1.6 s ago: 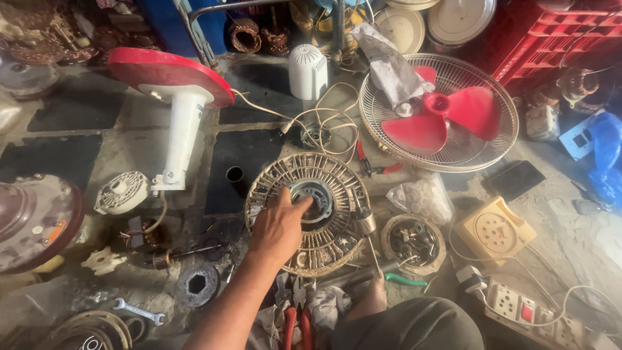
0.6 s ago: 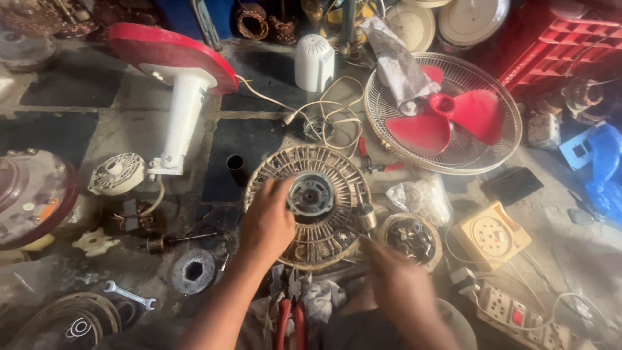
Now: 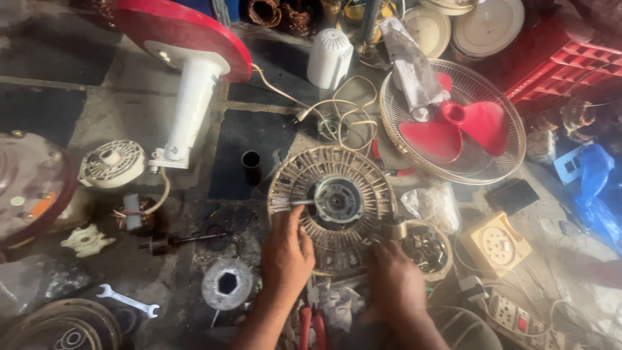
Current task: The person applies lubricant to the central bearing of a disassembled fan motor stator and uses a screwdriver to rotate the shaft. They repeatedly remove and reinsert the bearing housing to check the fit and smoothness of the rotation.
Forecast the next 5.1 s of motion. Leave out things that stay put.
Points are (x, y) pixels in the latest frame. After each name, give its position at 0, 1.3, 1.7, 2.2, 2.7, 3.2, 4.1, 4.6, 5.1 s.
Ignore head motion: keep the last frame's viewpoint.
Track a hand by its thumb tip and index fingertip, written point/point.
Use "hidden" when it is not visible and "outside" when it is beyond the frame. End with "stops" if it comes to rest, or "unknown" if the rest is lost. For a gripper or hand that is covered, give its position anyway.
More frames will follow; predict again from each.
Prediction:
round metal motor end housing with side pin: (337, 201) (305, 200) (307, 201) (308, 200) (337, 194) (361, 192) (346, 216) (338, 214) (332, 213)
small round metal bearing cap: hidden (310, 199) (312, 199) (331, 201) (355, 269) (380, 259) (371, 279) (359, 272) (367, 222)
left hand: (302, 228)/(298, 202) (278, 227)/(272, 203) (280, 231)/(274, 206) (289, 227)/(286, 215) (344, 249)/(336, 229) (336, 200)/(332, 193) (315, 237)/(319, 219) (308, 234)/(311, 218) (303, 240)/(307, 217)
right hand: (369, 256)/(371, 252) (309, 207)/(312, 195) (309, 211)/(313, 197) (320, 217)/(322, 195) (366, 266)/(359, 260) (392, 257)/(383, 255) (361, 288)/(366, 265) (351, 285)/(359, 258) (359, 231)/(370, 210)

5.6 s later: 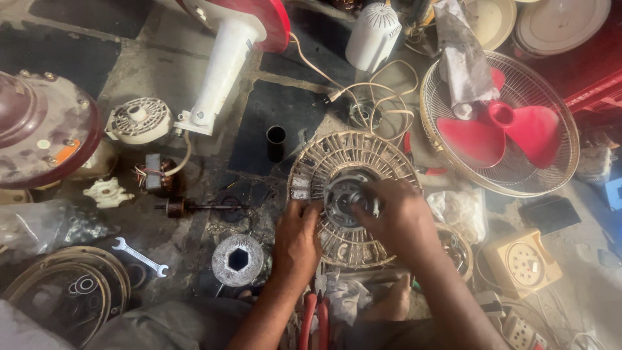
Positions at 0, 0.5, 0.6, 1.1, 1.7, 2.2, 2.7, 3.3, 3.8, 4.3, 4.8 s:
round metal motor end housing with side pin: (349, 201) (349, 200) (349, 200) (347, 202) (344, 204) (343, 205) (343, 204) (345, 204) (353, 209) (374, 221) (378, 275)
small round metal bearing cap: (362, 202) (353, 207) (353, 208) (348, 208) (345, 205) (343, 206) (345, 206) (346, 206) (355, 215) (374, 224) (381, 277)
left hand: (310, 227)/(319, 206) (308, 228)/(318, 205) (308, 226)/(318, 204) (307, 224)/(317, 204) (307, 227)/(316, 202) (307, 227)/(315, 204) (307, 227)/(314, 203) (312, 226)/(317, 204) (314, 236)/(323, 209) (334, 238)/(342, 221) (345, 277)/(363, 265)
right hand: (355, 208)/(365, 188) (345, 218)/(353, 189) (346, 218)/(353, 189) (345, 216)/(351, 190) (354, 210)/(352, 199) (349, 206)/(338, 196) (350, 213)/(342, 193) (351, 212)/(344, 195) (359, 222)/(358, 201) (393, 240)/(410, 211) (407, 274)/(404, 249)

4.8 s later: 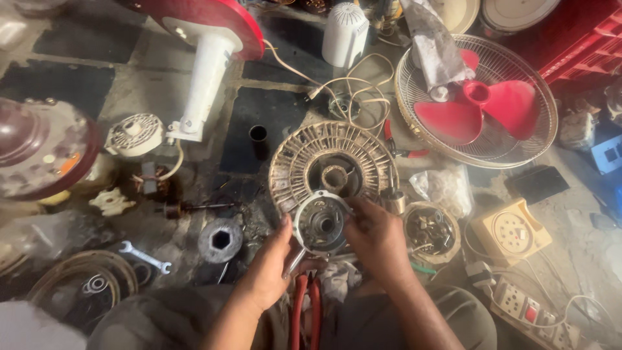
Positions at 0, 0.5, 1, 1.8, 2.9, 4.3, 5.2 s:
round metal motor end housing with side pin: (323, 223) (311, 278) (308, 270) (334, 271) (330, 269) (342, 271) (355, 265)
small round metal bearing cap: (326, 225) (317, 282) (303, 270) (331, 271) (329, 271) (351, 272) (355, 237)
left hand: (290, 223)/(311, 216) (278, 289)/(305, 265) (276, 282)/(299, 266) (326, 280)/(312, 248) (330, 286)/(320, 247) (345, 282)/(345, 256) (360, 257)/(350, 224)
right hand: (349, 220)/(348, 202) (309, 298)/(329, 259) (301, 284)/(319, 260) (366, 274)/(340, 266) (365, 269)/(341, 260) (369, 269)/(345, 256) (388, 265)/(364, 260)

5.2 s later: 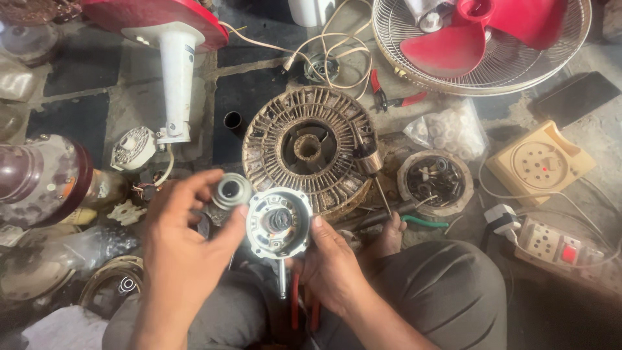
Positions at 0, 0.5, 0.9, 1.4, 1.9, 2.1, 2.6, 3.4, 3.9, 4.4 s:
round metal motor end housing with side pin: (279, 223) (285, 213) (260, 202) (229, 195) (229, 203) (226, 201) (222, 200) stops
small round metal bearing cap: (231, 191) (255, 198) (270, 203) (246, 196) (249, 201) (249, 200) (246, 199) stops
left hand: (244, 212)/(222, 177) (243, 205)/(251, 203) (240, 205)/(255, 201) (219, 204)/(232, 202) (220, 207)/(235, 204) (215, 206)/(232, 204) (211, 204)/(228, 202) stops
right hand: (318, 217)/(292, 216) (320, 211)/(303, 204) (266, 223)/(267, 189) (218, 213)/(213, 190) (223, 214)/(220, 194) (225, 208)/(218, 188) (214, 212)/(214, 191) (206, 208)/(210, 193) (213, 195)/(219, 191) (210, 201)/(214, 191)

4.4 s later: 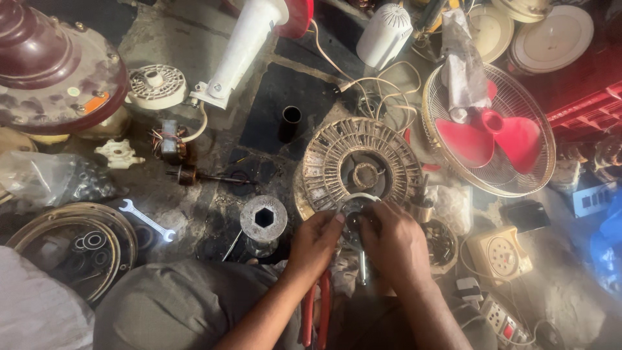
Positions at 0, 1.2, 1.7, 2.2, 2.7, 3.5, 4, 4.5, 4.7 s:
round metal motor end housing with side pin: (359, 220) (395, 256) (370, 263) (343, 241) (328, 242) (313, 253) (317, 252) (323, 245) (328, 243)
yellow and green screwdriver: hidden hidden hidden hidden hidden hidden outside outside (375, 329)
left hand: (340, 218)/(346, 219) (373, 262)/(377, 256) (374, 261)/(369, 248) (349, 240)/(346, 228) (332, 241)/(325, 230) (313, 253)/(305, 236) (318, 251)/(310, 233) (324, 244)/(317, 227) (328, 241)/(321, 223)
right hand: (363, 223)/(367, 214) (409, 277)/(389, 272) (406, 274)/(389, 264) (419, 243)/(418, 225) (391, 299)/(397, 286) outside outside/(385, 349) outside outside/(369, 329)

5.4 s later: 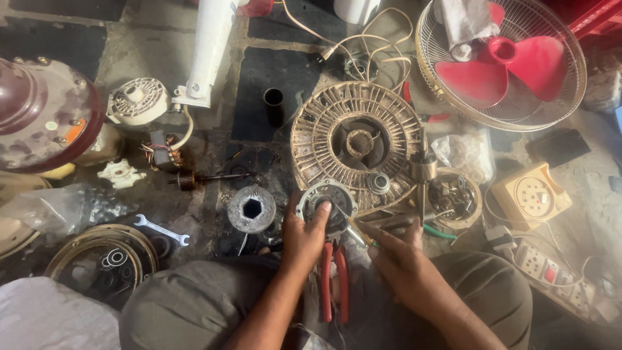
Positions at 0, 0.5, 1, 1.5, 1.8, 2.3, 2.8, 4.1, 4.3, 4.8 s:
round metal motor end housing with side pin: (327, 207) (323, 206) (315, 210) (314, 207) (309, 209) (312, 201) (313, 200) (318, 189) (318, 184) (314, 182)
yellow and green screwdriver: (359, 231) (343, 224) (329, 228) (324, 228) (320, 228) (331, 238) (334, 230) (383, 142) (367, 139) (362, 141)
left hand: (326, 204)/(319, 190) (321, 206)/(318, 198) (313, 208)/(302, 192) (312, 206)/(300, 194) (308, 207)/(294, 190) (310, 200)/(299, 187) (310, 200)/(300, 186) (317, 187)/(310, 175) (317, 182)/(310, 171) (303, 172)/(307, 171)
right hand: (377, 256)/(367, 224) (354, 263)/(349, 222) (340, 267)/(335, 224) (333, 265)/(328, 225) (322, 269)/(324, 224) (334, 258)/(330, 219) (339, 251)/(334, 219) (385, 180)/(384, 152) (374, 173)/(373, 151) (366, 172)/(370, 165)

